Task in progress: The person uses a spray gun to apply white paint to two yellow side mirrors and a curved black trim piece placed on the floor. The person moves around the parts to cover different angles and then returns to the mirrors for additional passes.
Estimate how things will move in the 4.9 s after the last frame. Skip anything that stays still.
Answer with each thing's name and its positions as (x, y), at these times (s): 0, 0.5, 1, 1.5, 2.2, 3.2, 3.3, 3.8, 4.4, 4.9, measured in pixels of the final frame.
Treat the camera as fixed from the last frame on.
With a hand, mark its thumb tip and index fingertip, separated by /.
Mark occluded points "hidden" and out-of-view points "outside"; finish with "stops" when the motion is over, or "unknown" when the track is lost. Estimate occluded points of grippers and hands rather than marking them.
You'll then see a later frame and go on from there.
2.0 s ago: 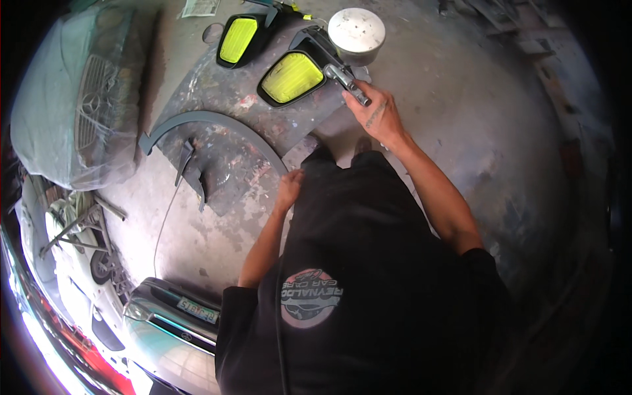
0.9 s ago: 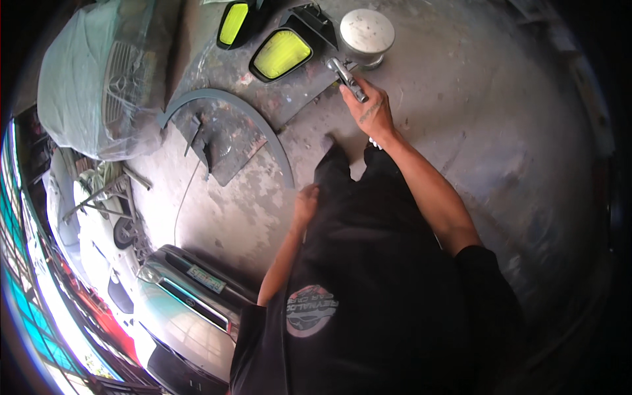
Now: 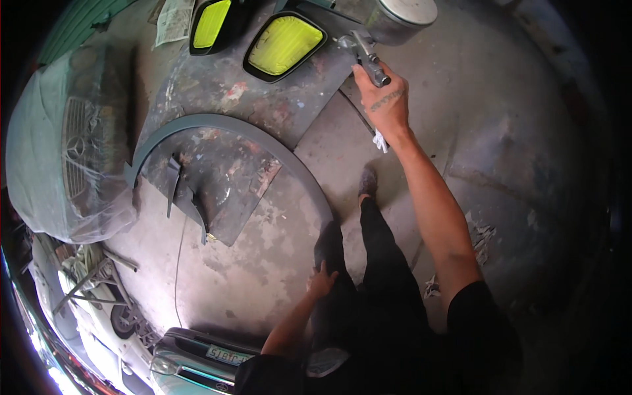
metal spray gun with paint cup: (366, 49) (348, 42) (343, 40) (355, 49) (379, 66) (408, 69) (387, 62) (411, 72) (398, 53) (408, 65)
dark air hose: (357, 113) (347, 113) (354, 109) (348, 124) (343, 141) (362, 134) (359, 127) (383, 124) hidden hidden
left hand: (338, 274)/(325, 259) (341, 271)/(325, 257) (343, 266)/(325, 250) (342, 266)/(326, 250) (342, 264)/(326, 249) (336, 260)/(321, 246) (335, 259)/(320, 245) (329, 265)/(318, 254) (343, 277)/(334, 266) (348, 275)/(337, 261)
right hand: (356, 69)/(360, 73) (342, 64)/(347, 64) (343, 58)/(352, 50) (349, 70)/(358, 62) (362, 88)/(368, 89) (393, 87)/(394, 97) (375, 84)/(378, 92) (402, 91)/(401, 96) (399, 70)/(395, 76) (409, 80)/(406, 84)

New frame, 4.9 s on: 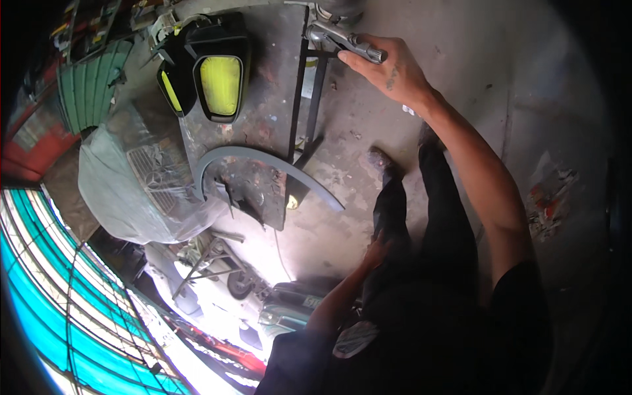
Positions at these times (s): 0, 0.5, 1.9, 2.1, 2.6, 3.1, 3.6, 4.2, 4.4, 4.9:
metal spray gun with paint cup: (337, 35) (311, 110) (306, 80) (289, 77) (232, 49) (137, 9) (120, 14) (109, 40) (106, 55) (99, 65)
dark air hose: hidden (376, 78) hidden hidden hidden outside outside outside outside (95, 13)
left hand: (392, 242)/(384, 227) (387, 242)/(377, 227) (387, 240)/(385, 230) (380, 233)/(379, 226) (398, 214)/(404, 204) (405, 165)/(410, 154) (413, 75)/(417, 72) outside outside outside
right hand: (344, 58)/(351, 57) (340, 126)/(339, 112) (318, 108)/(327, 97) (307, 97)/(319, 84) (250, 44)/(259, 28) (142, 8)/outside (122, 2)/outside (108, 27)/(121, 20) (104, 44)/(116, 33) (95, 53)/(104, 50)

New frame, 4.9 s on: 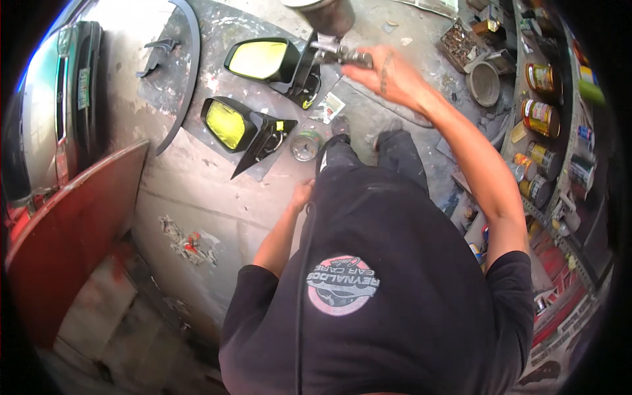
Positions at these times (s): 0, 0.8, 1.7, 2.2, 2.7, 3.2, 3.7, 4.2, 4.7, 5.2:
metal spray gun with paint cup: (334, 49) outside outside (265, 16) (225, 4) (243, 9) (264, 54) (233, 58) (216, 44) (248, 61)
dark air hose: (407, 118) (440, 27) outside outside outside outside outside (261, 4) outside outside
left hand: (314, 179)/(317, 179) (389, 159)/(386, 156) (391, 100)/(396, 99) (425, 85)/(428, 86) (453, 38)/(453, 36) (427, 33)/(428, 31) (422, 46)/(424, 46) (414, 47)/(414, 46) stops
right hand: (347, 69)/(354, 61) (392, 3)/outside outside (282, 1)/(276, 7) outside/(231, 4) outside/(246, 6) (277, 38)/(274, 45) (248, 51)/(242, 54) (231, 40)/(229, 40) (260, 48)/(259, 54)

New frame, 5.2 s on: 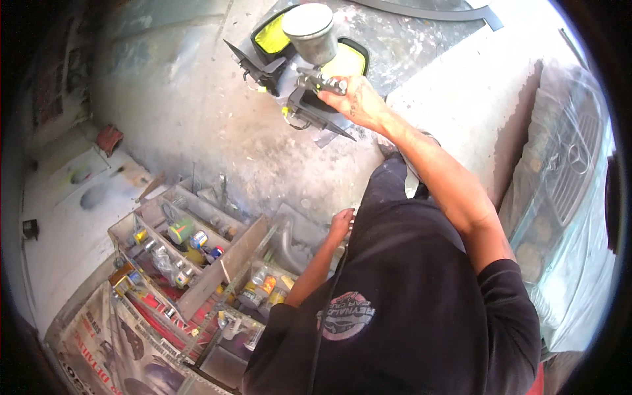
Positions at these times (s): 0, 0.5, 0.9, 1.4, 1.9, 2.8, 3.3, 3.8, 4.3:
metal spray gun with paint cup: (318, 76) (340, 14) (273, 39) (324, 4) outside (254, 16) (312, 57) (335, 41) (341, 41)
dark air hose: (411, 168) (403, 144) (406, 128) (409, 112) (426, 88) (411, 87) (443, 119) (446, 132) (444, 140)
left hand: (352, 212)/(355, 210) (362, 214)/(366, 213) (396, 226)/(402, 222) (401, 219)/(400, 213) (421, 224)/(424, 216) (435, 213)/(441, 208) (432, 218)/(433, 215) (431, 215)/(434, 210) (428, 213)/(431, 208)
right hand: (325, 93)/(330, 85) (334, 31)/(345, 26) (280, 50)/(289, 49) (319, 17)/(328, 17) (292, 8)/(303, 10) (266, 25)/(279, 21) (322, 70)/(325, 63) (341, 55)/(342, 48) (346, 54)/(350, 48)

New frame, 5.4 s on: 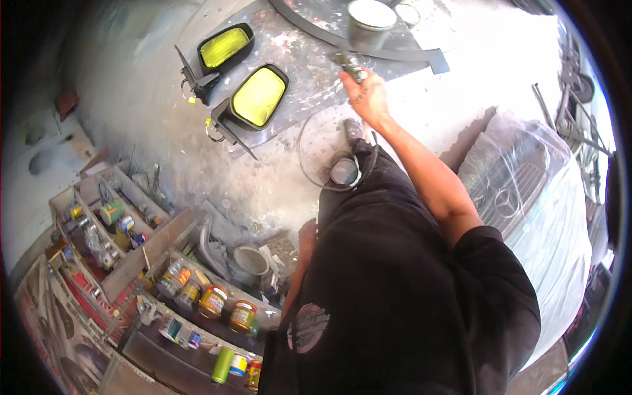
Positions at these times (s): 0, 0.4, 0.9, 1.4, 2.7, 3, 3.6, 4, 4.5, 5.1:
metal spray gun with paint cup: (353, 61) (367, 74) (428, 94) (392, 88) (481, 108) (476, 107) (496, 80) (487, 38) (475, 27) (436, 4)
dark air hose: (351, 188) (343, 207) (359, 212) (375, 215) (404, 194) (403, 190) (439, 168) (468, 153) (461, 121) (480, 94)
left hand: (315, 224)/(315, 219) (296, 221)/(298, 215) (303, 227)/(305, 222) (342, 210)/(338, 199) (401, 198)/(392, 194) (399, 195)/(387, 190) (425, 176)/(423, 172) (468, 168)/(462, 171) (472, 144)/(469, 150) (508, 108)/(508, 111)
right hand: (342, 76)/(351, 77) (355, 87)/(362, 88) (410, 104)/(417, 110) (385, 101)/(395, 104) (476, 121)/(475, 124) (475, 119)/(477, 121) (506, 91)/(498, 84) (497, 49)/(487, 40) (488, 29)/(477, 25) outside/(432, 1)

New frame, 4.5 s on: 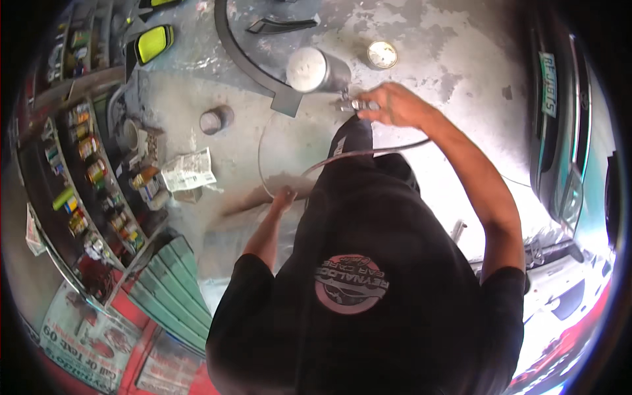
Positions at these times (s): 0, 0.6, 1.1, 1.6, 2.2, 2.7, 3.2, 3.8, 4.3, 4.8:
metal spray gun with paint cup: (346, 100) (325, 48) (278, 10) (332, 57) outside outside outside outside outside outside
dark air hose: (314, 168) (357, 167) (401, 165) (393, 147) (392, 136) (402, 105) (399, 110) (389, 92) (387, 85) (382, 86)
left hand: (299, 192)/(296, 193) (366, 203)/(366, 206) (427, 194)/(430, 199) (413, 176)/(416, 179) (418, 163)/(421, 170) (434, 134)/(438, 143) (425, 137)/(428, 145) (418, 131)/(421, 139) (406, 135)/(409, 143) (399, 137)/(401, 144)
right hand: (362, 113)/(359, 101) (343, 49)/(337, 44) (298, 14)/(293, 12) (349, 52)/(341, 50) outside outside outside outside outside outside

